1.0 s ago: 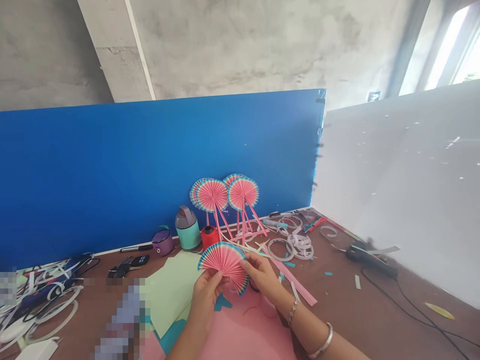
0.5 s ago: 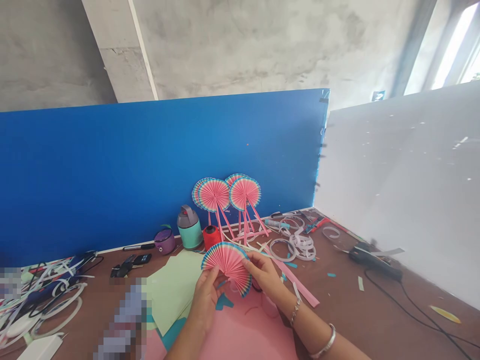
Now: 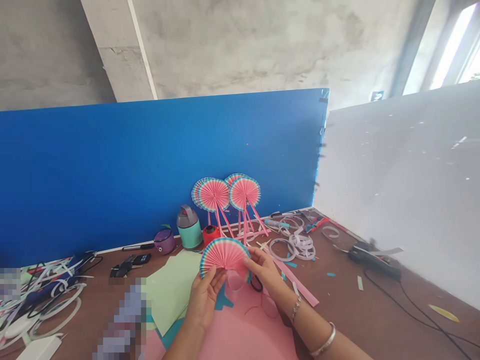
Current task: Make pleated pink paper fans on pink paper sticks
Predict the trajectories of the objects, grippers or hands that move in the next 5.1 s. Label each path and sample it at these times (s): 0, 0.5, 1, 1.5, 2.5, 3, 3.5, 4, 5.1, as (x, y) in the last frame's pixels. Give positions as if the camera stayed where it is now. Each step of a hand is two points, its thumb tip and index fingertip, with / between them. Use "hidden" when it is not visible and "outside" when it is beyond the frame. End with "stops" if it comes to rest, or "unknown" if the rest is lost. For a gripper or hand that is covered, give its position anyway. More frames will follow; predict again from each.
pleated pink paper fan with teal edge: (224, 260) (227, 258) (223, 262) (222, 263) (223, 271) (222, 275) (222, 276) (222, 276) (220, 273)
left hand: (216, 266)/(214, 264) (209, 261)/(212, 257) (209, 261)/(210, 264) (210, 261)/(212, 262) (209, 262)/(210, 265) stops
right hand: (244, 259)/(240, 254) (245, 257)/(247, 262) (242, 263)/(246, 271) (233, 279)/(232, 277) (246, 264)/(243, 255) (245, 265)/(241, 256) (245, 265)/(240, 259) (245, 265)/(242, 259) (245, 267)/(239, 273)

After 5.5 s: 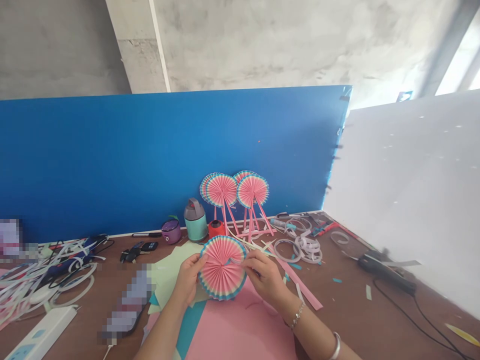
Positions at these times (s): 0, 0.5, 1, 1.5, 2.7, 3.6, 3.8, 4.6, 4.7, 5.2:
pleated pink paper fan with teal edge: (223, 267) (219, 261) (229, 246) (220, 255) (211, 249) (215, 250) (219, 252) (220, 256) (214, 251) (206, 246)
left hand: (210, 255)/(211, 260) (204, 251)/(205, 253) (209, 262)/(225, 250) (220, 257)/(222, 256) (211, 253)/(210, 249) (213, 254)/(216, 250) (216, 255)/(223, 256) (216, 258)/(213, 254) (211, 254)/(207, 251) (203, 251)/(197, 248)
right hand: (248, 264)/(240, 270) (241, 273)/(232, 271) (250, 259)/(243, 254) (235, 278)/(226, 274) (235, 298)/(219, 276) (230, 270)/(231, 284) (227, 275)/(230, 290) unknown

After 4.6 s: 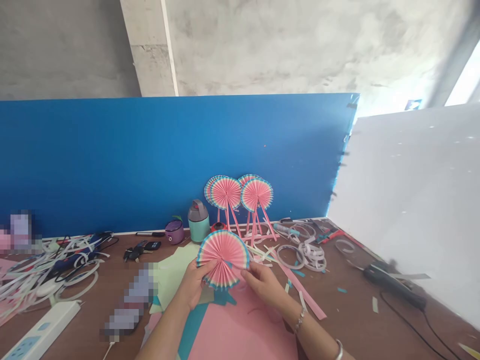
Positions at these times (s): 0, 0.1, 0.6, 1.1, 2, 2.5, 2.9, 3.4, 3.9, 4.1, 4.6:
pleated pink paper fan with teal edge: (223, 259) (216, 253) (209, 248) (208, 248) (217, 250) (228, 258) (229, 274) (231, 275) (240, 266) (239, 267) (230, 272)
black-handled scissors: (261, 275) (261, 275) (258, 276) (251, 259) (249, 265) (263, 254) (265, 253) (265, 253) (271, 253) (263, 259) (254, 266)
left hand: (218, 261)/(216, 256) (213, 256)/(210, 253) (205, 252)/(200, 250) (205, 252)/(200, 249) (213, 257)/(208, 248) (224, 262)/(221, 257) (231, 275)/(229, 267) (230, 276)/(228, 262) (233, 277)/(228, 256) (237, 280)/(237, 257) (233, 275)/(237, 265)

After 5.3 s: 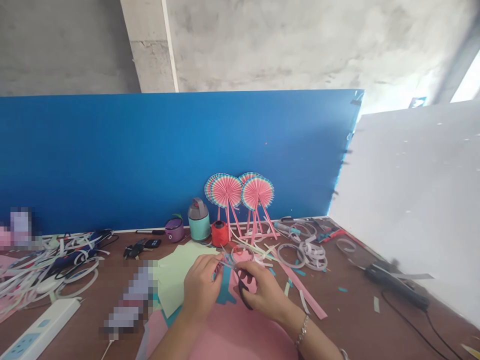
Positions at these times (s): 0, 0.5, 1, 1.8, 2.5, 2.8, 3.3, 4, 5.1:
right hand: (244, 288)/(234, 273) (243, 287)/(235, 271) (241, 289)/(233, 275) (239, 289)/(232, 279) (239, 287)/(231, 285) (238, 287)/(232, 287) (236, 284)/(231, 285) (239, 288)/(232, 279) (238, 285)/(233, 285)

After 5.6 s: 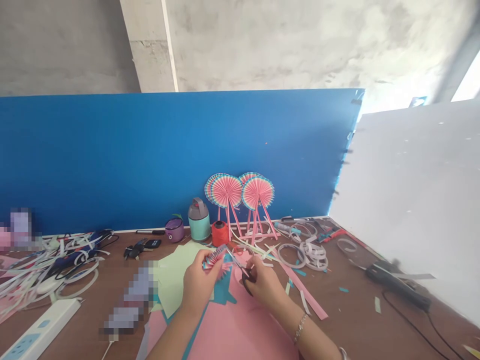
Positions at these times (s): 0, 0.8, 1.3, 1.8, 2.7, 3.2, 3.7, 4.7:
pleated pink paper fan with teal edge: (216, 260) (222, 279) (221, 293) (221, 293) (228, 256) (229, 264) (230, 260) (235, 255)
black-handled scissors: (244, 271) (255, 302) stops
left hand: (220, 259)/(216, 256) (217, 255)/(214, 246) (221, 267)/(222, 252) (222, 268)/(222, 254) (222, 261)/(222, 252) (220, 259)/(218, 248) (216, 254)/(216, 248) (239, 269)/(239, 271)
right hand: (248, 280)/(246, 271) (244, 286)/(241, 275) (246, 281)/(237, 277) (242, 280)/(236, 276) (248, 263)/(250, 270) (239, 279)/(239, 271) (236, 281)/(241, 285) (237, 279)/(240, 277)

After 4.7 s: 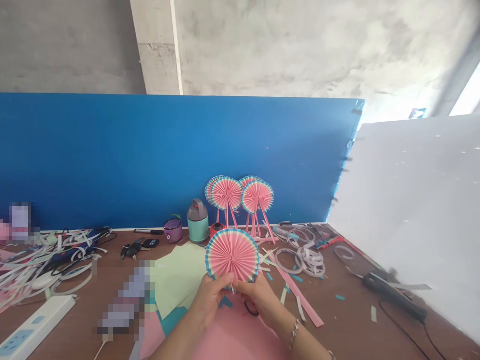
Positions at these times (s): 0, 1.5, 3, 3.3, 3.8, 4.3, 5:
pleated pink paper fan with teal edge: (233, 258) (223, 253) (244, 273) (244, 271) (246, 263) stops
left hand: (236, 273)/(236, 275) (229, 266)/(228, 283) (243, 286)/(241, 278) (243, 285)/(243, 274) (236, 282)/(232, 279) (232, 283)/(226, 274) (232, 284)/(228, 276)
right hand: (233, 283)/(236, 280) (228, 279)/(234, 296) (258, 256)/(253, 256) (258, 254)/(254, 256) (262, 252)/(255, 251) (264, 254)/(257, 250) (255, 260)/(252, 256)

